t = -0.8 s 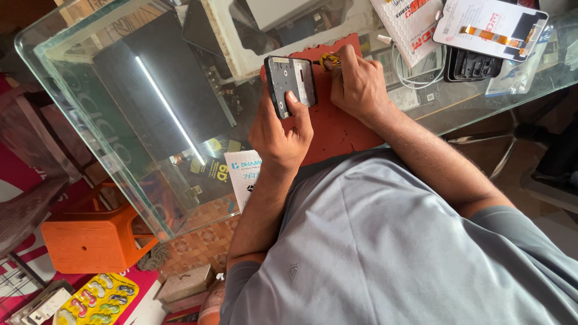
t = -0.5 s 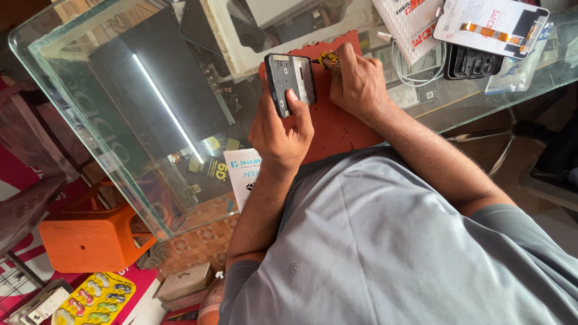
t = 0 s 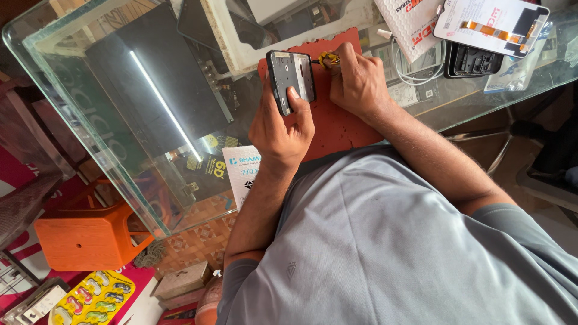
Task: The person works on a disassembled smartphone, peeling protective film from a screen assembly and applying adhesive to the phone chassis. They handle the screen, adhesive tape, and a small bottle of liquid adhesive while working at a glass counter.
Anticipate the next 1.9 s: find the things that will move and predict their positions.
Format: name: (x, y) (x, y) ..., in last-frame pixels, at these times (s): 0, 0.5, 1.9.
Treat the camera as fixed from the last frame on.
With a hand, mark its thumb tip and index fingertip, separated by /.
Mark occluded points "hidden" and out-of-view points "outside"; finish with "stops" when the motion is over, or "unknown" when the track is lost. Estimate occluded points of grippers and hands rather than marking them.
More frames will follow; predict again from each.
yellow and black screwdriver: (329, 60) (330, 63) (333, 79)
right hand: (337, 65)/(344, 62) (340, 69)/(346, 67) (347, 89)/(345, 80)

